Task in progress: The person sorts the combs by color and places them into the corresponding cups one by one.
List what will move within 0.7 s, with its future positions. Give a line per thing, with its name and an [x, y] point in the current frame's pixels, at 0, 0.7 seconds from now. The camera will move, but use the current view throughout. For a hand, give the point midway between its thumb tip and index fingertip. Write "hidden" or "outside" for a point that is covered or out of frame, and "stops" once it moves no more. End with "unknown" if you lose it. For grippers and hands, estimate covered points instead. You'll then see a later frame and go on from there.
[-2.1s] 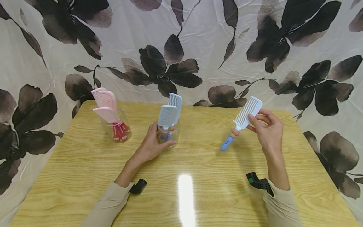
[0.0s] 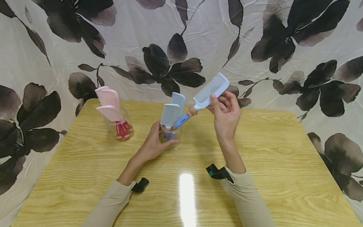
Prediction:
light blue comb: [202, 100] [176, 111]
right hand: [209, 94] [176, 105]

